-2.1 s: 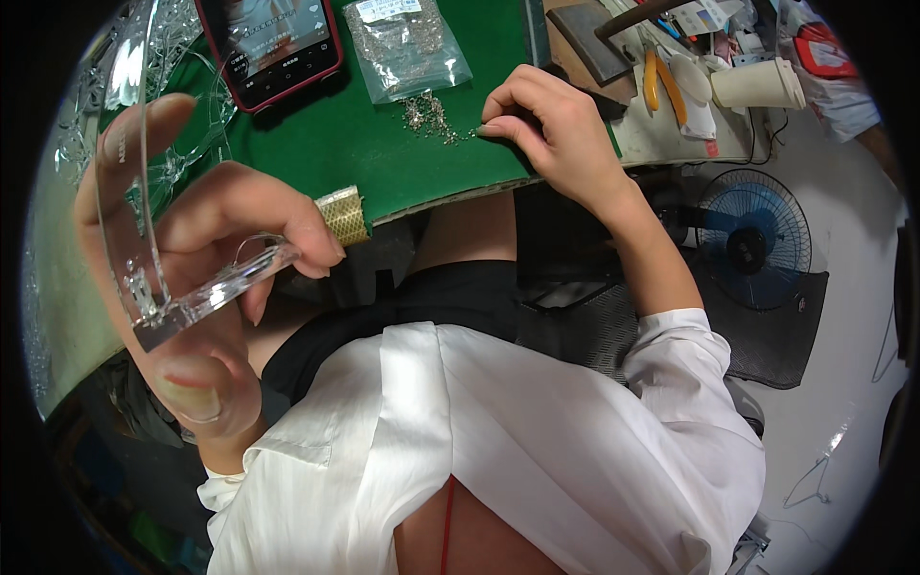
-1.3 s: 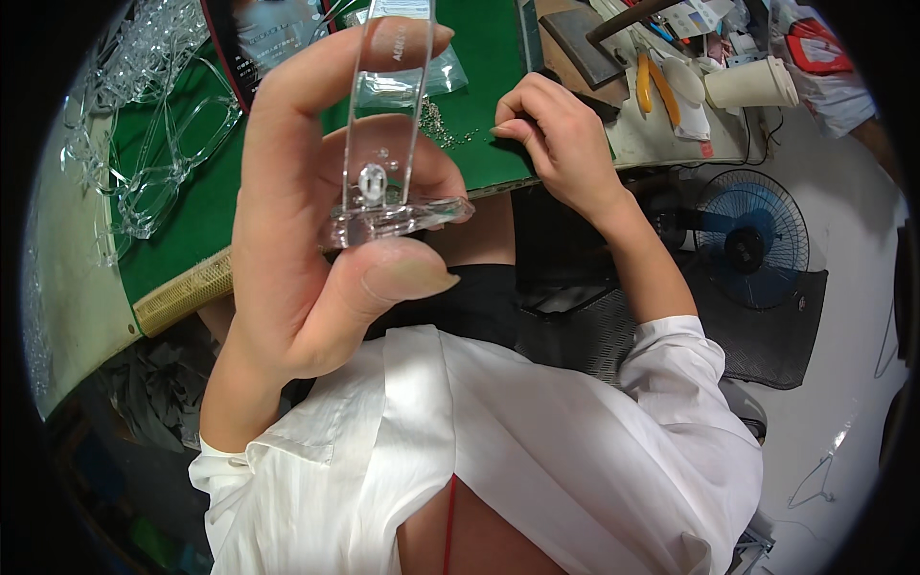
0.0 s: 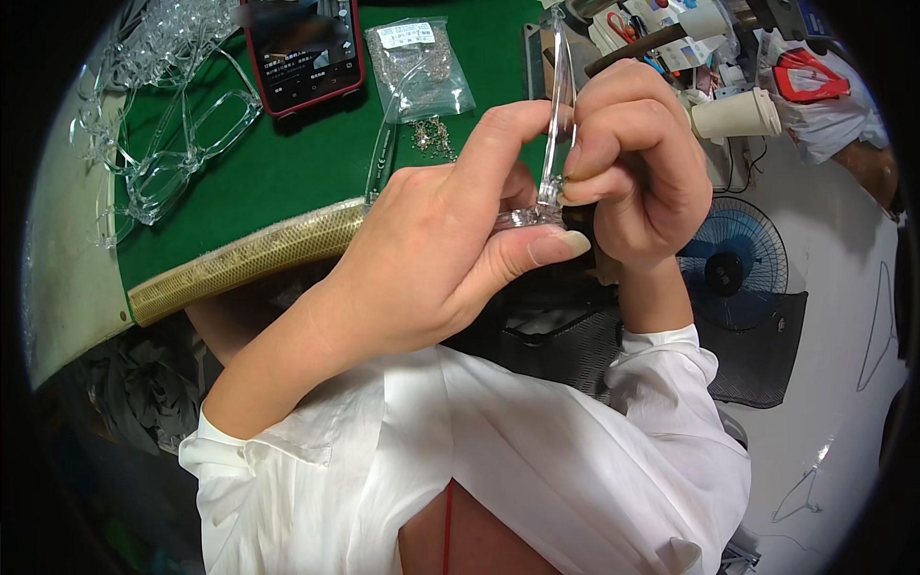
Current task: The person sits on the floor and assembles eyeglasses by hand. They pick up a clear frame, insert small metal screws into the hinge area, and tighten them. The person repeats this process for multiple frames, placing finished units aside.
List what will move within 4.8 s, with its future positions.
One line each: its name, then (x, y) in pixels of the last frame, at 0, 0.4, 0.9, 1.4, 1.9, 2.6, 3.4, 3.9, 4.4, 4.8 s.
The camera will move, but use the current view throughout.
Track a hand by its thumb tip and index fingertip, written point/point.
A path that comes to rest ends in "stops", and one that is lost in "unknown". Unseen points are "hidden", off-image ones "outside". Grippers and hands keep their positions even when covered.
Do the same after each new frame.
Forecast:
clear eyeglass frame: (520, 213) (520, 212) (524, 211) (528, 211) (531, 203) (555, 116) (681, 30) (664, 9) (61, 248) (78, 253)
left hand: (549, 238)/(539, 108) (547, 235)/(536, 109) (553, 232)/(539, 108) (558, 241)/(545, 109) (585, 234)/(552, 107) (598, 141)/(559, 39) (657, 71)/(636, 59) (673, 67)/(644, 63) (36, 296)/(38, 254) (58, 234)/(63, 238)
right hand: (548, 176)/(570, 148) (548, 173)/(566, 146) (544, 169)/(571, 137) (559, 166)/(577, 140) (558, 177)/(575, 153) (571, 131)/(574, 99) (785, 82)/(780, 71) (872, 189)/(879, 177) (632, 113)/(647, 97) (568, 129)/(575, 114)

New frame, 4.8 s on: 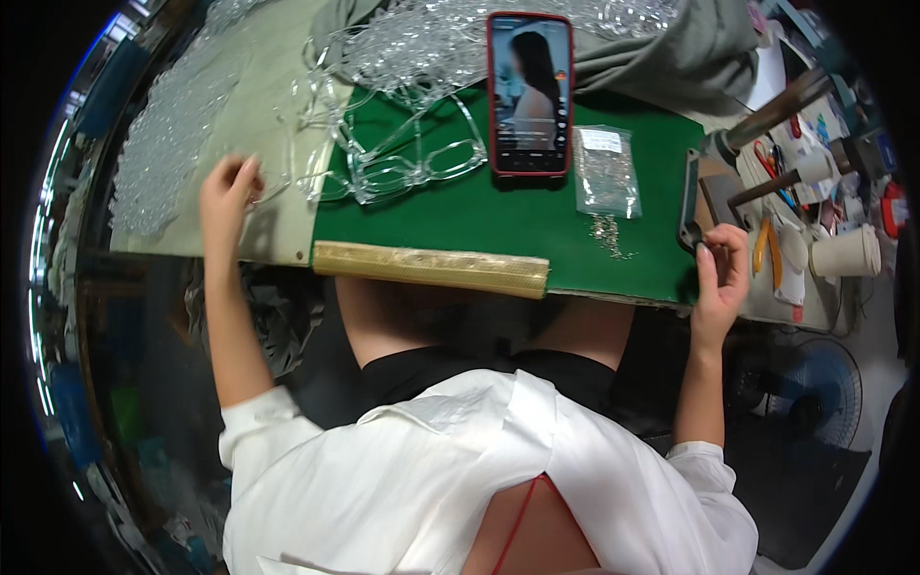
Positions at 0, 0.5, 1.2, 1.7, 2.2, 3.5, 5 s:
clear eyeglass frame: (270, 187) (250, 190) stops
clear eyeglass frame: hidden (303, 40) (338, 216) (466, 215) (510, 200) (650, 294) (655, 297)
left hand: (248, 160)/(250, 166) (287, 19)/(302, 12) (288, 151)/(324, 80) (453, 191)/(493, 117) (498, 237)/(542, 177) (613, 292)/(640, 286) (628, 297)/(644, 296)
right hand: (702, 248)/(709, 236) (669, 268)/(668, 247) (651, 259)/(650, 249) (636, 247)/(646, 249) (636, 256)/(643, 255) (694, 283)/(714, 266) (708, 283)/(712, 267)

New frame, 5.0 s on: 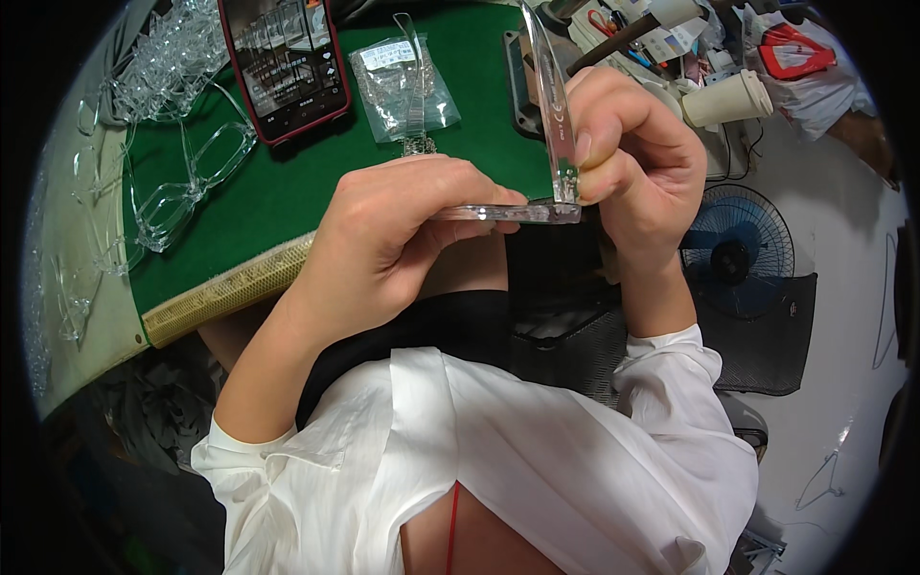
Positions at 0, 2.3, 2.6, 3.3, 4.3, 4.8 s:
clear eyeglass frame: (500, 211) (656, 17) (651, 12) (159, 394) (248, 283) (281, 271)
left hand: (469, 222)/(487, 214) (648, 48)/(653, 43) (633, 50)/(636, 22) (79, 377)/(100, 305) (291, 279)/(294, 220) (300, 270)/(314, 202)
right hand: (569, 169)/(569, 145) (869, 180)/(866, 165) unknown

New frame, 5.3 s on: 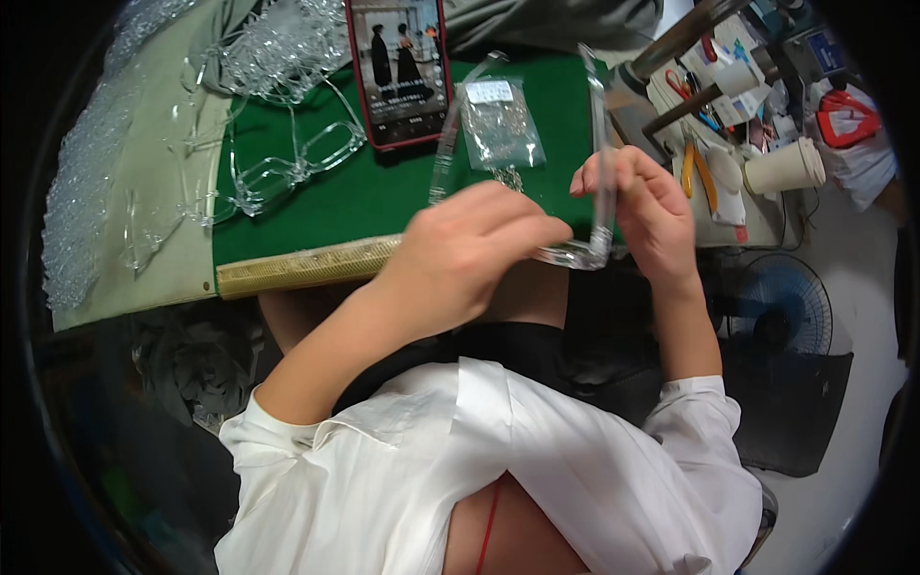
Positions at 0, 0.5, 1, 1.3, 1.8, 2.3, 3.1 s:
clear eyeglass frame: (546, 250) (592, 216) (600, 237) (597, 237) (596, 238) (604, 239) (610, 238)
left hand: (522, 252)/(550, 231) (559, 220)/(583, 212) (562, 241)/(587, 232) (557, 239)/(584, 230) (552, 237)/(577, 222) (560, 246)/(588, 232) (574, 248)/(599, 239)
right hand: (629, 173)/(613, 184) (678, 168)/(674, 161) (639, 211)/(655, 192) (637, 212)/(655, 194) (639, 209)/(653, 195) (645, 204)/(653, 189) (653, 198)/(658, 185)

